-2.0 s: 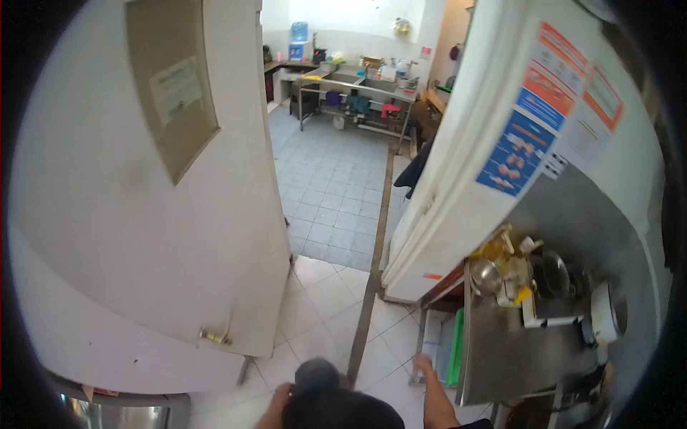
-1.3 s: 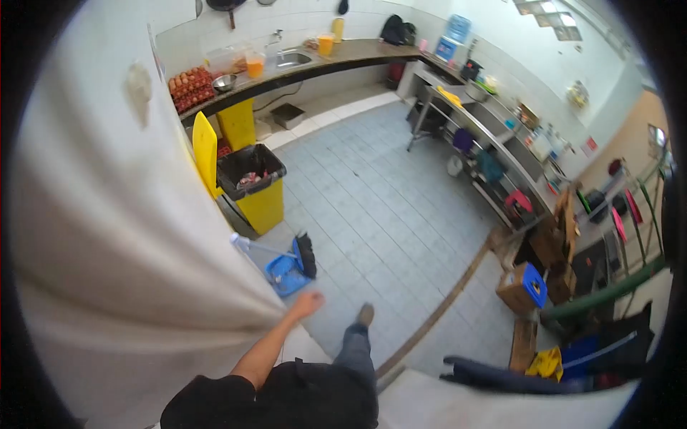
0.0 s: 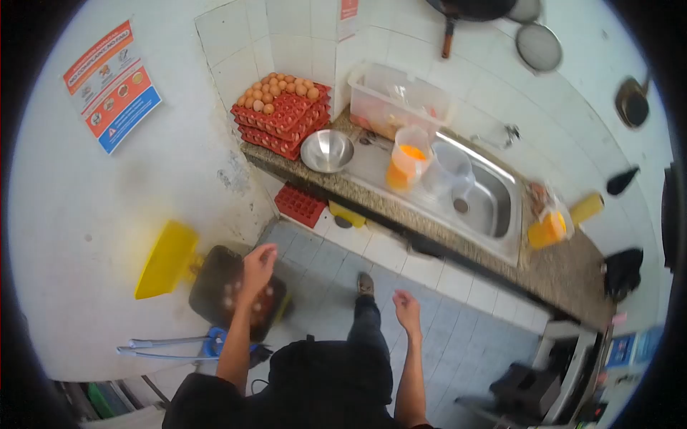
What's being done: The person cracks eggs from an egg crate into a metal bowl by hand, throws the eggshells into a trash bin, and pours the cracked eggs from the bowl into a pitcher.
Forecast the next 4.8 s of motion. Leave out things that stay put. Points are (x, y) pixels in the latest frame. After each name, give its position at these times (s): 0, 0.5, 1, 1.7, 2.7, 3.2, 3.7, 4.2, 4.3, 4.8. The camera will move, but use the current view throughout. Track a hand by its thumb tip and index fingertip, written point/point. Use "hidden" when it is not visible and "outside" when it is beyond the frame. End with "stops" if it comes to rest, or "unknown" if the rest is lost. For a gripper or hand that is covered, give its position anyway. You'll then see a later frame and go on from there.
dark brown egg: (268, 108) (268, 108) (268, 103) (327, 139) (318, 142) (318, 146) (319, 142) (303, 150) (299, 152) (280, 161)
brown egg: hidden (309, 83) (307, 82) (348, 110) (331, 129) (329, 130) (328, 136) (326, 128) hidden hidden
left hand: (275, 253)/(275, 247) (270, 115)/(261, 109) (271, 103)/(262, 97) (313, 129)/(327, 130) (309, 126)/(320, 130) (312, 130)/(319, 134) (326, 134)/(325, 132) (322, 129)/(324, 119) (320, 127)/(319, 121) (274, 143)/(276, 144)
right hand: (395, 297)/(397, 293) (307, 86)/(308, 81) (307, 83)/(305, 79) (342, 109)/(346, 105) (335, 123)/(331, 125) (332, 126)/(330, 126) (330, 137)/(329, 135) (336, 133)/(330, 123) (336, 131)/(333, 121) (294, 106)/(294, 100)

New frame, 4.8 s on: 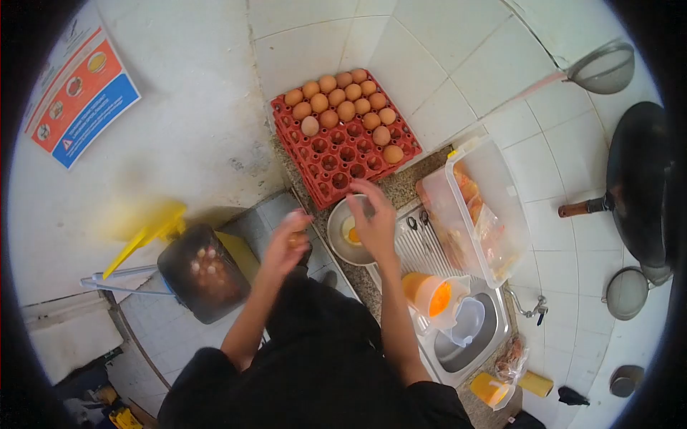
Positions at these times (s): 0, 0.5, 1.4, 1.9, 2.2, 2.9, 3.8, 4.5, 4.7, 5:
dark brown egg: (295, 238) (322, 234) (365, 228) (356, 218) (351, 222) (338, 235) (344, 238) (356, 219) (354, 221) (352, 226)
brown egg: (328, 119) (327, 118) (387, 220) (371, 218) (373, 216) hidden hidden hidden hidden hidden
brown egg: (381, 135) (381, 135) (381, 135) (381, 135) (381, 135) (381, 135) (384, 212) (377, 219) (372, 214) (372, 212)
left hand: (297, 220)/(302, 211) (202, 261)/(207, 259) (373, 213)/(377, 211) (369, 221)/(374, 208) (364, 223)/(375, 209) (341, 214)/(349, 212) (334, 214)/(355, 226) (372, 223)/(375, 207) (370, 223)/(374, 206) (366, 218)/(373, 198)
right hand: (350, 201)/(356, 186) (336, 126)/(324, 110) (399, 222)/(393, 216) (372, 222)/(378, 210) (372, 220)/(378, 210) (364, 224)/(374, 213) (379, 219)/(393, 204) (381, 223)/(379, 213) (376, 218)/(379, 206) (376, 218)/(376, 205)

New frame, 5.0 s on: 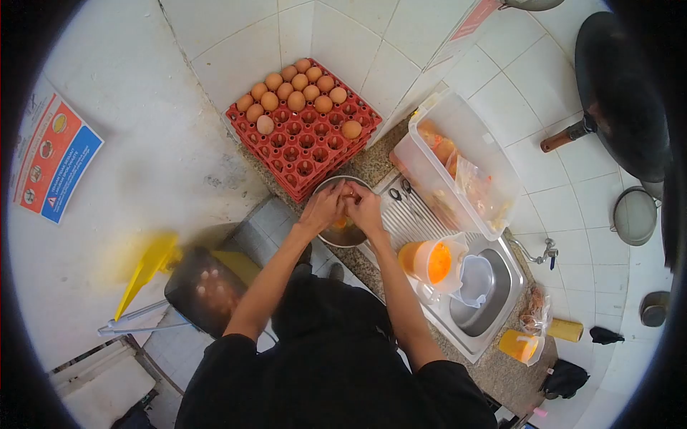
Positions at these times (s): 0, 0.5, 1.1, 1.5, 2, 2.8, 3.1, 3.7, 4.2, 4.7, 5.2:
dark brown egg: (329, 209) (326, 217) (301, 231) (283, 241) (285, 234) (331, 202) (327, 198) (327, 197) (330, 197) (332, 204) (334, 210)
brown egg: (351, 129) (351, 129) (360, 130) (361, 173) (439, 330) (356, 192) (352, 195) (349, 194) (350, 192) (352, 198) hidden
left hand: (342, 199)/(344, 178) (331, 195)/(335, 194) (189, 307)/(181, 316) (270, 225)/(286, 225) (275, 220)/(289, 219) (318, 184)/(335, 188) (341, 189)/(343, 185) (344, 194)/(340, 184) (347, 194)/(344, 184) (343, 197)/(348, 182) (334, 187)/(343, 188)
right hand: (351, 196)/(348, 184) (347, 203)/(351, 175) (351, 141)/(360, 121) (360, 174)/(361, 163) (442, 359)/(454, 269) (357, 196)/(362, 183) (360, 193)/(352, 188) (356, 191)/(348, 185) (357, 193)/(350, 186) (359, 203)/(355, 187) (345, 207)/(351, 188)

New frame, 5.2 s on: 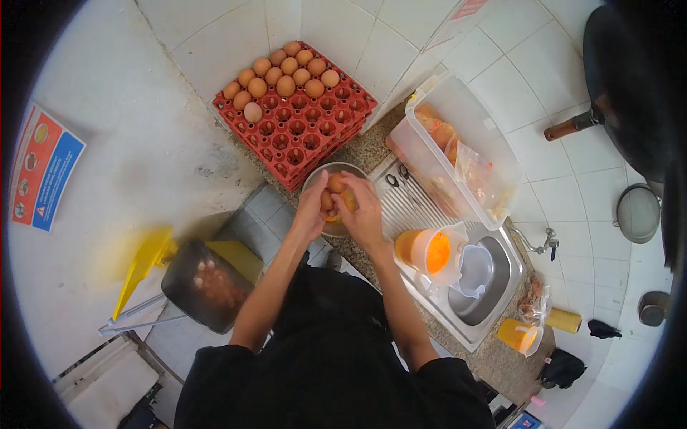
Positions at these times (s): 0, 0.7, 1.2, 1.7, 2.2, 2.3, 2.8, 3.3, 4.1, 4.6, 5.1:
dark brown egg: (326, 201) (315, 208) (308, 213) (339, 192) hidden hidden hidden hidden hidden hidden hidden
brown egg: (330, 78) (329, 78) (360, 125) (363, 181) (349, 186) (343, 185) (344, 183) (341, 182) (333, 177) (334, 175) (339, 172)
left hand: (326, 175)/(336, 177) (190, 292)/(188, 296) (290, 195)/(313, 199) (341, 177)/(347, 177) (342, 187)/(345, 177) (340, 188)/(343, 175) (340, 195)/(341, 176) (338, 191)/(338, 174) (332, 191)/(332, 168) (329, 184)/(330, 167) (329, 182)/(335, 164)
right hand: (338, 197)/(344, 177) (336, 84)/(329, 71) (351, 131)/(357, 110) (368, 183)/(368, 173) (348, 186)/(350, 178) (344, 182)/(347, 176) (345, 185)/(349, 175) (341, 185)/(344, 175) (334, 179)/(336, 170) (336, 180)/(336, 169) (350, 184)/(346, 164)

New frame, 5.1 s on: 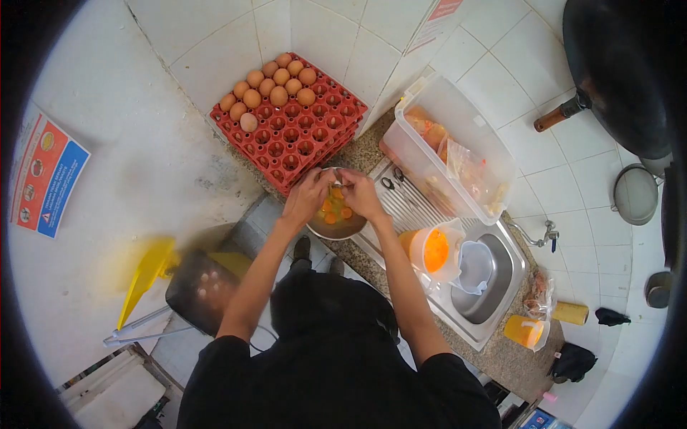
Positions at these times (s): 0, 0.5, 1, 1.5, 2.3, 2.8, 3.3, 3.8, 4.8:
dark brown egg: hidden (322, 204) (298, 219) hidden hidden hidden (319, 199) (332, 183) (328, 152)
brown egg: (306, 97) (306, 97) (306, 97) (306, 97) (306, 97) (307, 95) (347, 146) (348, 177) (352, 145)
left hand: (324, 185)/(330, 169) (323, 184)/(331, 185) (299, 195)/(306, 194) (213, 310)/(200, 312) (221, 346)/(219, 339) (211, 262)/(218, 256) (306, 181)/(325, 184) (322, 163)/(343, 168) (344, 151)/(340, 135)
right hand: (345, 187)/(340, 168) (340, 189)/(347, 178) (354, 208)/(351, 203) (346, 215)/(348, 213) (177, 269)/(168, 263) (301, 98)/(310, 83) (348, 152)/(350, 136) (346, 182)/(356, 165) (349, 155)/(351, 138)

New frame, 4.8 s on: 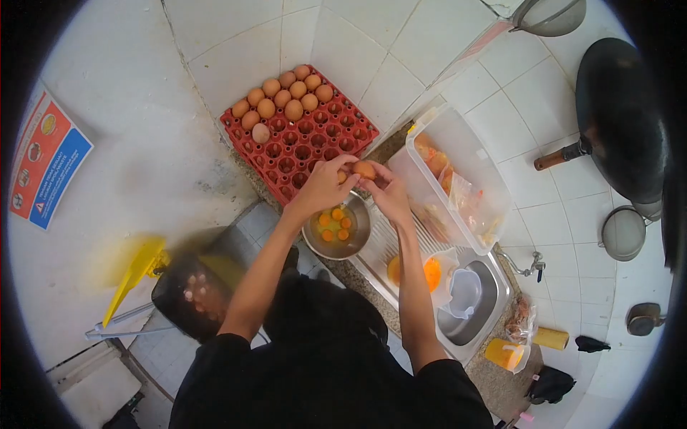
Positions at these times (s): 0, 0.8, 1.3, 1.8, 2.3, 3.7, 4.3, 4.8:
metal bowl: (336, 224) (336, 224) (336, 224) (336, 224) (335, 223) (492, 281) (485, 302) (345, 214)
dark brown egg: (341, 176) hidden hidden (278, 248) hidden (223, 207) hidden hidden
brown egg: (364, 171) (346, 210) hidden hidden hidden hidden hidden hidden
left hand: (358, 177)/(355, 160) (338, 220)/(342, 200) (331, 215)/(329, 203) (269, 224)/(283, 220) (194, 316)/(179, 316) (239, 199)/(235, 195) (228, 178)/(223, 171) (266, 137)/(255, 119)
right hand: (361, 181)/(363, 163) (345, 215)/(348, 200) (353, 224)/(356, 201) (311, 225)/(325, 177) (362, 236)/(371, 233) (483, 324)/(506, 316) (458, 327)/(449, 327) (355, 248)/(356, 247)

